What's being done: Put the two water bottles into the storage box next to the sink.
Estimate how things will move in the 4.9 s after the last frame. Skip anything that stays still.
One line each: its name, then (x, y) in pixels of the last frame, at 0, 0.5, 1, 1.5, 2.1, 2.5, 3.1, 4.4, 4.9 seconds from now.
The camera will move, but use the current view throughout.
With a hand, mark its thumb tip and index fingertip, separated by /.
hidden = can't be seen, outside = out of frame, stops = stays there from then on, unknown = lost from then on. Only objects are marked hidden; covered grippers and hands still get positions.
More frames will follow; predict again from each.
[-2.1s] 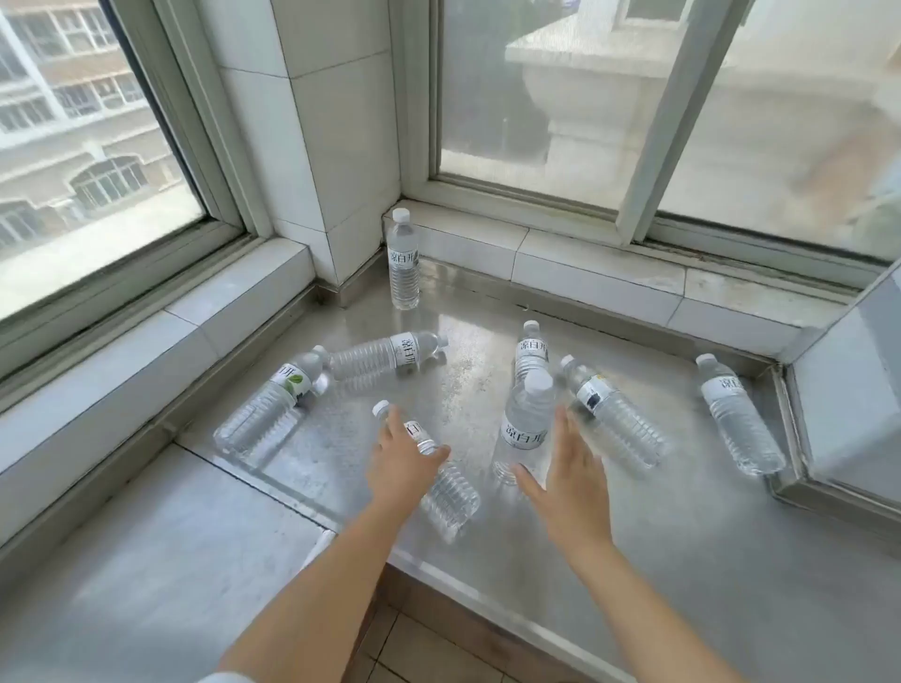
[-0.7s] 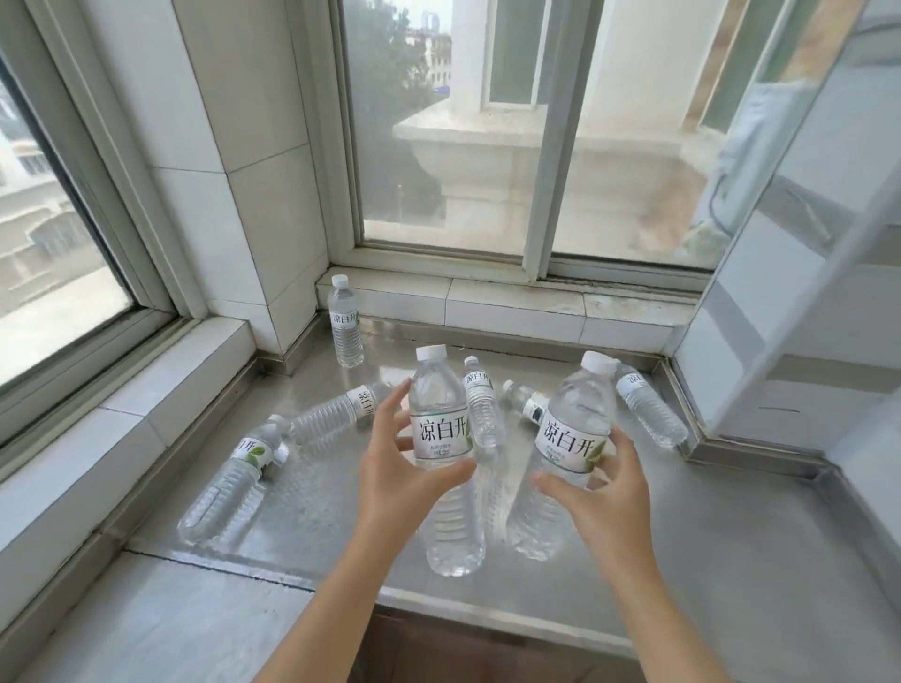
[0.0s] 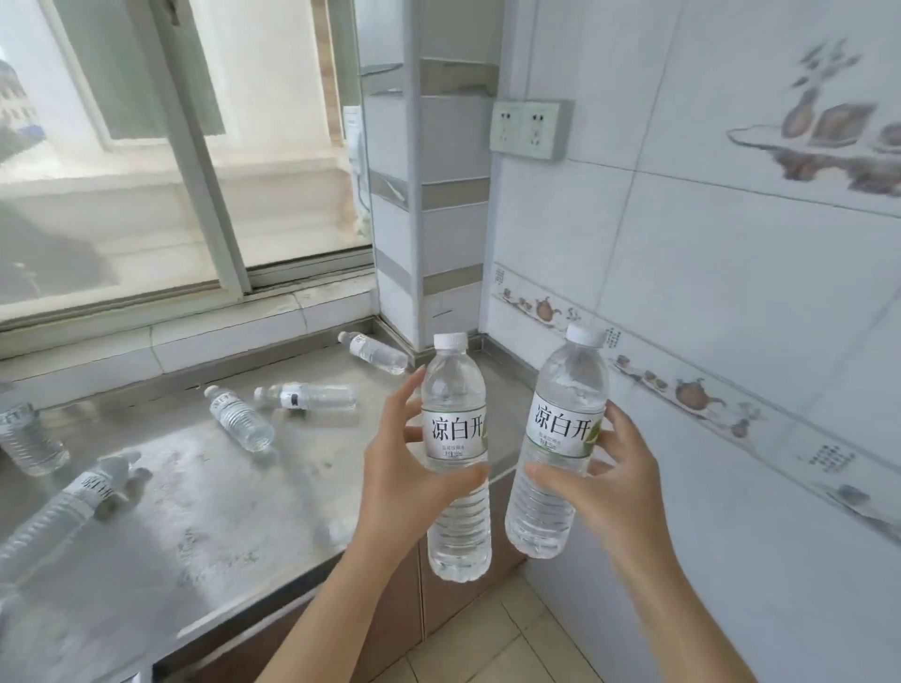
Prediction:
clear water bottle: (456, 459) outside outside hidden hidden hidden hidden hidden hidden
clear water bottle: (559, 444) outside hidden hidden hidden hidden hidden hidden hidden
left hand: (489, 474)/(433, 371) outside outside unknown
right hand: (530, 476)/(577, 403) outside unknown

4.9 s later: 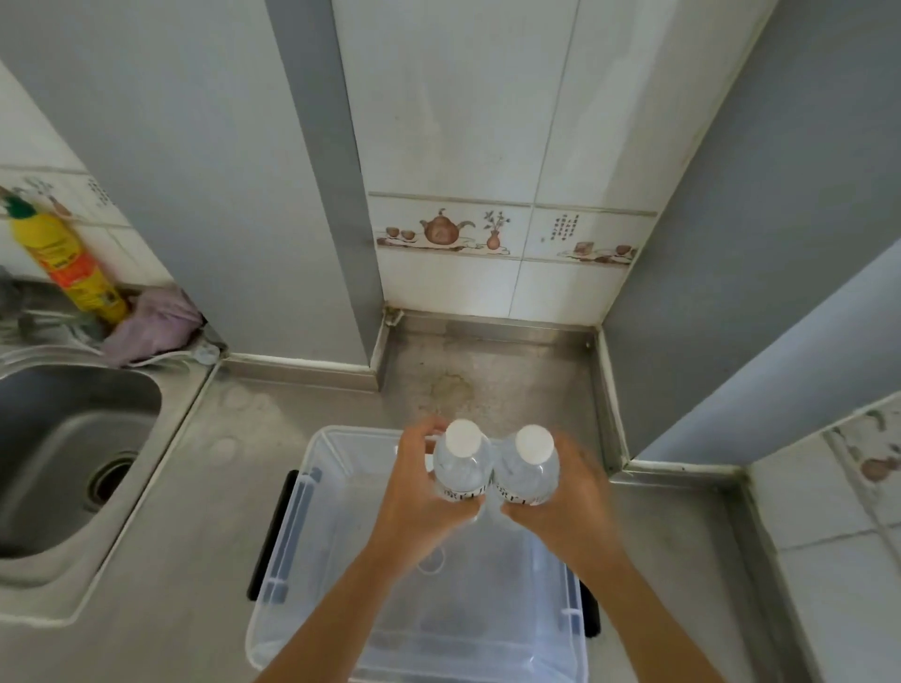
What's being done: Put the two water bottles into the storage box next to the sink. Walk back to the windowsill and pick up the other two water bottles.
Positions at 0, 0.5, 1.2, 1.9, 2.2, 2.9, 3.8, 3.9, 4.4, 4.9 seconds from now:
clear water bottle: (462, 469) (468, 466) (468, 493) hidden hidden hidden hidden hidden hidden hidden
clear water bottle: (525, 473) (528, 474) (539, 511) hidden hidden hidden hidden hidden hidden hidden
left hand: (481, 501)/(454, 427) (490, 503)/(466, 434) (569, 578)/(557, 512) unknown
right hand: (503, 510)/(525, 445) (508, 507)/(545, 443) outside/(729, 635) unknown

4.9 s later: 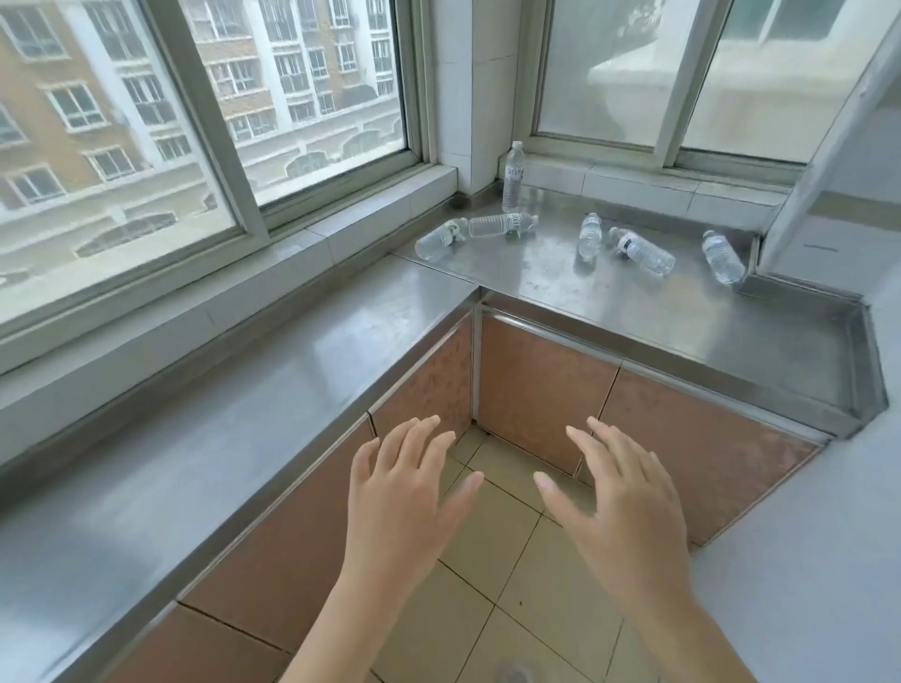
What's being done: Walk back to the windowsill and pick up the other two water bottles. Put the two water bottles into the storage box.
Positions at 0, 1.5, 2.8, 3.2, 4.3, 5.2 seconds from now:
clear water bottle: (590, 238) (590, 238) (592, 236) (598, 229) (646, 159) (691, 236)
water bottle with black-marked label: (642, 252) (642, 252) (636, 253) (639, 242) (687, 181) (707, 273)
left hand: (470, 473)/(443, 445) (611, 220)/(596, 220) (601, 238)/(592, 218) (606, 234)/(599, 212) (649, 179)/(652, 128) (663, 252)/(717, 199)
right hand: (547, 479)/(571, 438) (643, 228)/(653, 229) (628, 252)/(635, 236) (635, 243)/(643, 224) (661, 178)/(705, 144) (683, 259)/(757, 229)

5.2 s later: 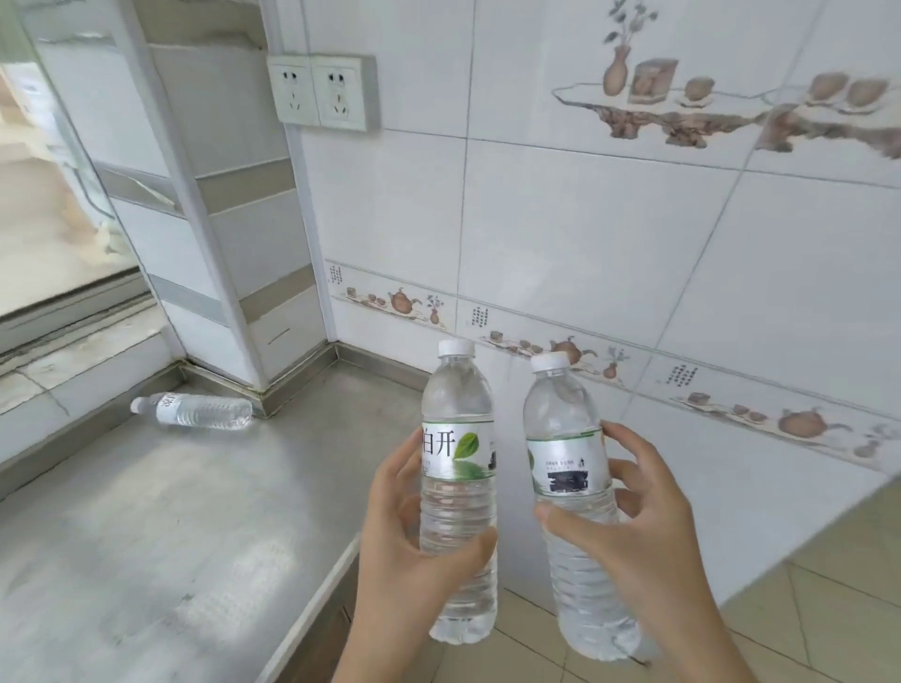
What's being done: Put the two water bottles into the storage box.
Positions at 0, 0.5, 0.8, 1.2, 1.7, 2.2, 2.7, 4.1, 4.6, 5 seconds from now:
clear water bottle: (458, 490) outside outside outside outside outside outside outside outside outside
water bottle with black-marked label: (577, 504) outside outside outside outside outside outside outside outside outside
left hand: (499, 547)/(442, 436) outside outside outside outside outside outside outside outside outside
right hand: (536, 525)/(587, 432) outside outside outside outside outside outside outside outside outside

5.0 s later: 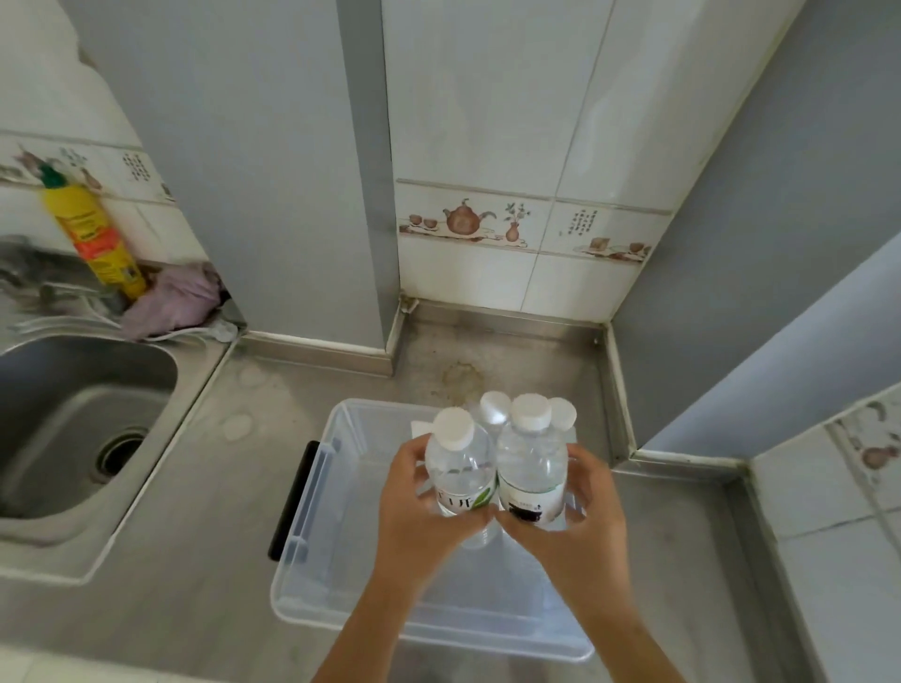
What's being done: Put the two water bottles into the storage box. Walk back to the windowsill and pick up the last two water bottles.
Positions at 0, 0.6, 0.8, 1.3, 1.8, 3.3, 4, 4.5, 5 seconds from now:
clear water bottle: (460, 476) (471, 492) (479, 498) (480, 516) (516, 586) hidden hidden hidden hidden
water bottle with black-marked label: (532, 476) (538, 505) (547, 506) (539, 510) (539, 510) hidden hidden hidden hidden
left hand: (496, 519)/(450, 448) (515, 540)/(461, 468) (525, 548)/(469, 473) (516, 559)/(465, 465) outside/(568, 622) unknown
right hand: (493, 523)/(547, 450) (496, 549)/(554, 481) (498, 560)/(568, 486) (537, 573)/(584, 488) outside unknown

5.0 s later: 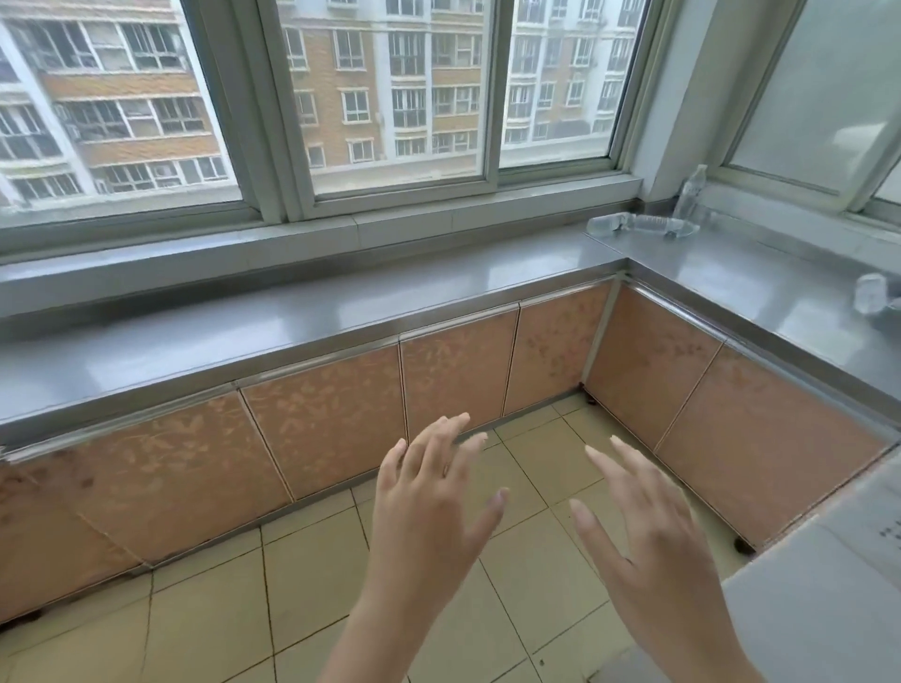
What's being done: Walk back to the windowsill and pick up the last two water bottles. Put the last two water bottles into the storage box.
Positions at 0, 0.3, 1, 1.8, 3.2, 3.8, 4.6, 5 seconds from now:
clear water bottle: (660, 225) (660, 225) (660, 225) (660, 225) (693, 219) (784, 211) (801, 233) (817, 208)
clear water bottle: (871, 293) (871, 293) (871, 293) (871, 293) (871, 293) (871, 293) (867, 289) (870, 255)
left hand: (500, 493)/(479, 445) (559, 378)/(539, 352) (581, 250)/(576, 239) (674, 213)/(669, 208) (696, 223)/(701, 210) (795, 216)/(795, 198) (818, 233)/(809, 216) (832, 208)/(823, 194)
right hand: (581, 508)/(583, 451) (608, 381)/(610, 352) (615, 250)/(625, 244) (700, 208)/(706, 211) (734, 209)/(740, 215) (806, 240)/(825, 237) (855, 283)/(880, 278) (853, 250)/(891, 243)

